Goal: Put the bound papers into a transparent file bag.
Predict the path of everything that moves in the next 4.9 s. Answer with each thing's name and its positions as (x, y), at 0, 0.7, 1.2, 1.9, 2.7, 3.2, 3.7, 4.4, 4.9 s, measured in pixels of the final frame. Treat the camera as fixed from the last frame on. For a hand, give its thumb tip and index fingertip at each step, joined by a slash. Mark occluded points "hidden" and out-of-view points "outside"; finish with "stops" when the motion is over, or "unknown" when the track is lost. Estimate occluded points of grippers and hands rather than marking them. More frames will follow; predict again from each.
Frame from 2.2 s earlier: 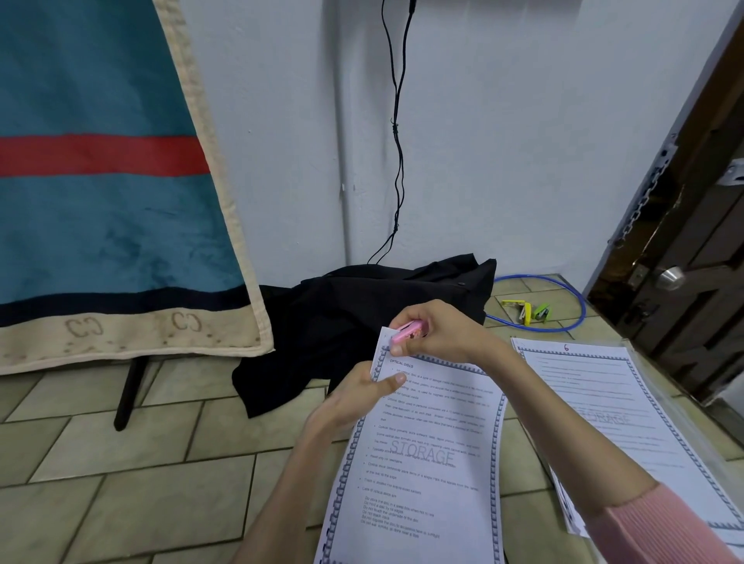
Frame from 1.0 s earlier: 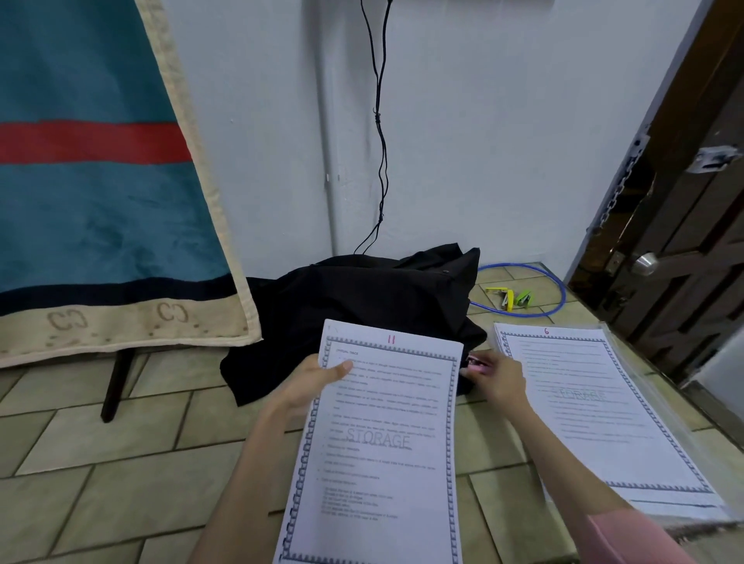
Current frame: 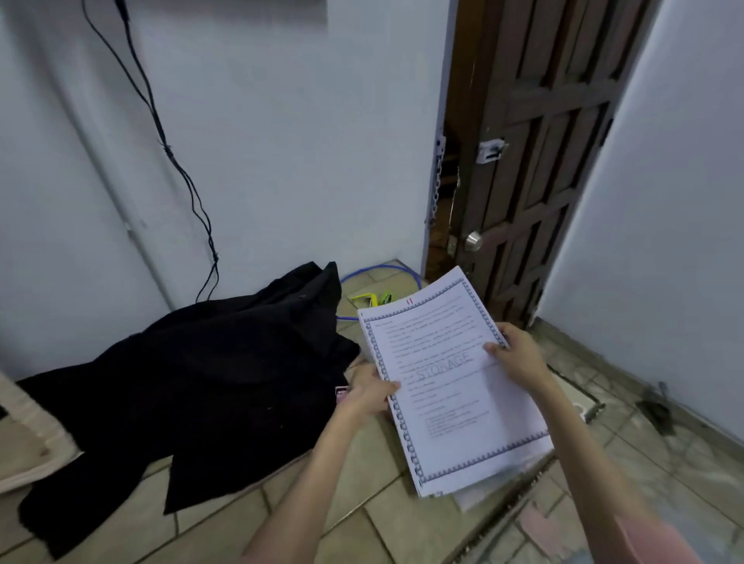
printed paper booklet marked 11: (449, 378) (446, 390) (451, 386) outside outside outside outside outside outside
transparent giraffe file bag: (488, 491) (488, 491) (488, 491) (488, 491) (488, 491) (488, 491) (488, 491) (440, 454) (463, 444)
left hand: (398, 390)/(399, 376) (404, 389)/(375, 383) (413, 385)/(409, 363) (79, 520)/(30, 505) (113, 529)/(98, 513) outside outside (378, 461)/(382, 457) (413, 396)/(405, 394)
right hand: (488, 345)/(484, 332) (467, 384)/(486, 380) (476, 375)/(474, 356) (217, 463)/(208, 429) (195, 476)/(224, 414) (256, 524)/(246, 494) (277, 489)/(287, 454) (496, 412)/(508, 394) (501, 417)/(531, 404)

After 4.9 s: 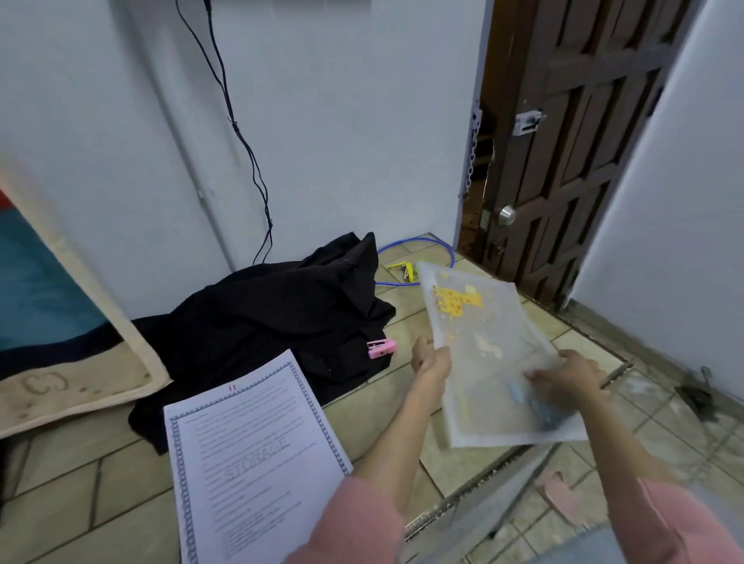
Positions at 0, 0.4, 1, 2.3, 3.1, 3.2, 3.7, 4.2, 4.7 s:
printed paper booklet marked 11: (256, 471) (256, 471) (256, 471) (296, 449) (252, 472) (251, 477) (246, 479) (213, 520) (135, 559)
transparent giraffe file bag: (494, 358) (285, 390) outside outside outside outside outside outside (170, 527)
left hand: (447, 346)/(440, 345) (218, 391)/(211, 394) outside (160, 506)/(171, 494) (168, 502)/(178, 502) (163, 509)/(172, 503) (173, 521)/(169, 496) (211, 498)/(207, 478) (244, 443)/(238, 424)
right hand: (528, 369)/(558, 360) (368, 377)/(362, 375) (201, 494)/(210, 502) (360, 378)/(348, 368) (315, 415)/(304, 404) (314, 420)/(304, 408) (312, 428)/(308, 410) (280, 451)/(269, 435) (245, 403)/(202, 465)

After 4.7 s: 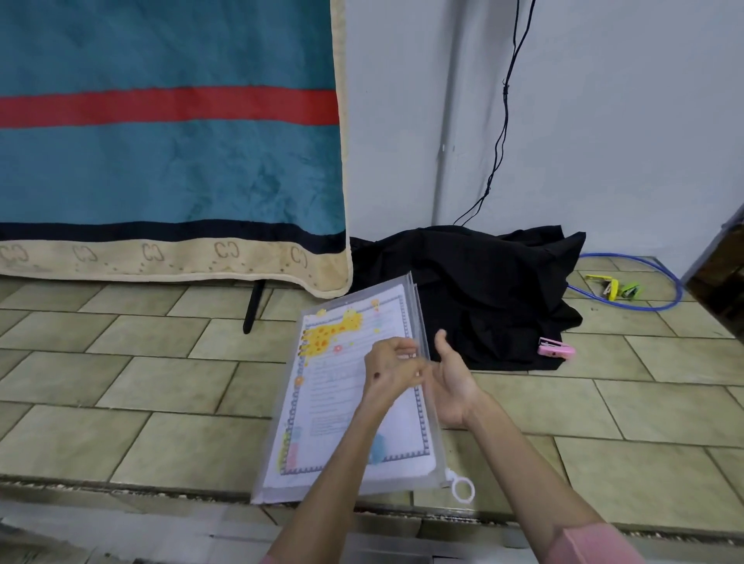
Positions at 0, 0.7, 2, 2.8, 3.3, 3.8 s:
printed paper booklet marked 11: (355, 390) (408, 317) (413, 317) (427, 309) (403, 358) (395, 387)
transparent giraffe file bag: (352, 390) (409, 314) (417, 317) (427, 308) (403, 358) (395, 387)
left hand: (419, 361)/(417, 345) (319, 245)/(317, 241) (545, 233)/(541, 231) (322, 262)/(317, 257) (321, 326)/(303, 322) (342, 364)/(325, 340)
right hand: (429, 331)/(383, 361) (429, 272)/(431, 270) (540, 254)/(531, 250) (562, 258)/(551, 254) (491, 344)/(510, 309) (466, 370)/(470, 349)

